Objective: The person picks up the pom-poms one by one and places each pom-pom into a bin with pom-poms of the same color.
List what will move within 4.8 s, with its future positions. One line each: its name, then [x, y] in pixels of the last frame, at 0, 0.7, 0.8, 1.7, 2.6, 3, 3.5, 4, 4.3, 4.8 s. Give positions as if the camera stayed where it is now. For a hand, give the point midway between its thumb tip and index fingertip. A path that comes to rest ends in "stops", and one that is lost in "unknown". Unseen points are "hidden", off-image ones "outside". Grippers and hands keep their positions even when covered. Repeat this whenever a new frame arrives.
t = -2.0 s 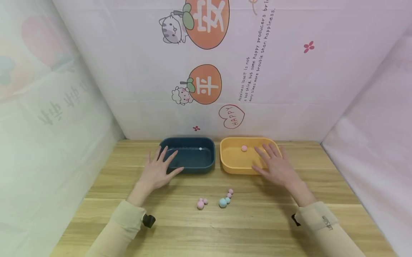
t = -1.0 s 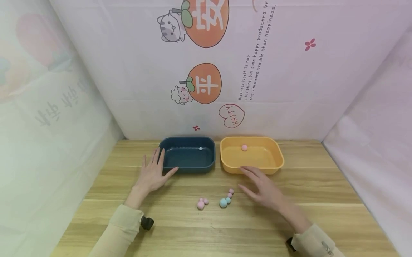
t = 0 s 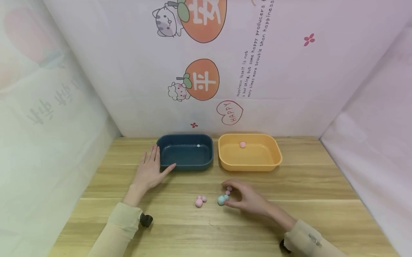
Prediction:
large light blue pom-pom: [221, 200] [221, 199] [221, 199] [221, 194] [220, 178] [216, 172] [210, 163] [205, 154] [201, 150] [196, 145]
right hand: [227, 194] [225, 199] [225, 199] [224, 196] [223, 179] [220, 174] [213, 164] [208, 155] [205, 151] [200, 147]

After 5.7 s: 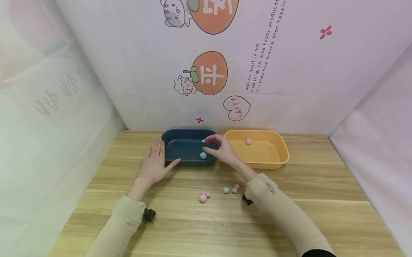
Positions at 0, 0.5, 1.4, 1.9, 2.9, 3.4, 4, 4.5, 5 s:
small light blue pom-pom: [226, 190] [226, 190] [226, 190] [226, 190] [226, 190] [225, 190] [228, 182] [231, 171] [229, 161]
right hand: [209, 144] [214, 154] [228, 179] [235, 182] [230, 189] [229, 190] [231, 183] [234, 172] [233, 163]

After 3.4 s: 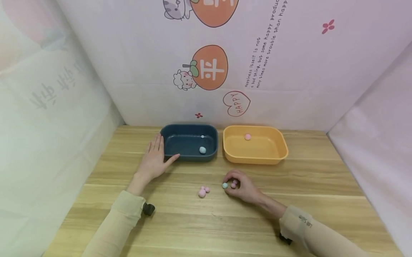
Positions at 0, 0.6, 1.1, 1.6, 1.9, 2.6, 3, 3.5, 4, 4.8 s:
small light blue pom-pom: [225, 186] [228, 178] [230, 167] [229, 157] [227, 152] [216, 143] [211, 138] [209, 135] [211, 153] [211, 153]
right hand: [228, 186] [230, 179] [233, 169] [232, 159] [230, 154] [220, 144] [214, 139] [212, 136] [213, 137] [235, 149]

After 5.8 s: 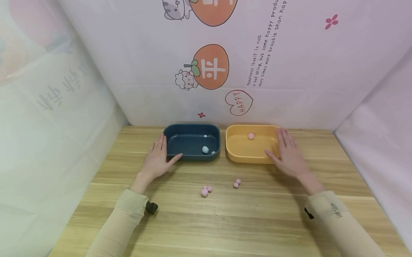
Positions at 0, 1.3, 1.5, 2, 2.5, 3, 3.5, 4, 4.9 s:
large pink pom-pom: [204, 193] [204, 193] [204, 193] [204, 193] [204, 193] [205, 192] [205, 190] [205, 189] [208, 170]

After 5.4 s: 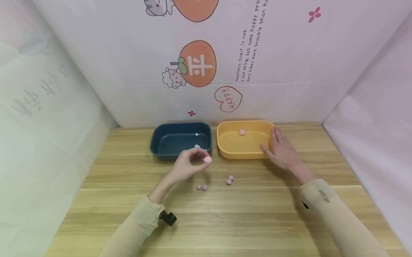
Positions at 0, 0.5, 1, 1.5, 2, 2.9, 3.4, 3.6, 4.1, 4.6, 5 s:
large pink pom-pom: [207, 160] [218, 148] [222, 140] [230, 137] [236, 134] [247, 148] hidden hidden hidden hidden hidden
left hand: [214, 161] [224, 149] [228, 140] [236, 138] [242, 135] [242, 136] [233, 140] [226, 146] [209, 160] [199, 170] [201, 176]

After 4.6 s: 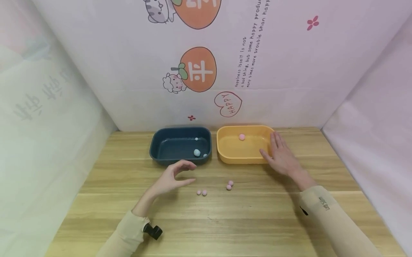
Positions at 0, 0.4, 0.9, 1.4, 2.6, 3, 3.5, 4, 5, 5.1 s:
small pink pom-pom: [199, 192] [199, 192] [199, 192] [199, 192] [198, 189] [201, 181] [208, 175] [218, 166] [232, 148] [232, 145]
left hand: [199, 174] [200, 181] [202, 188] [205, 191] [203, 190] [206, 182] [213, 176] [223, 167] [237, 148] [237, 146]

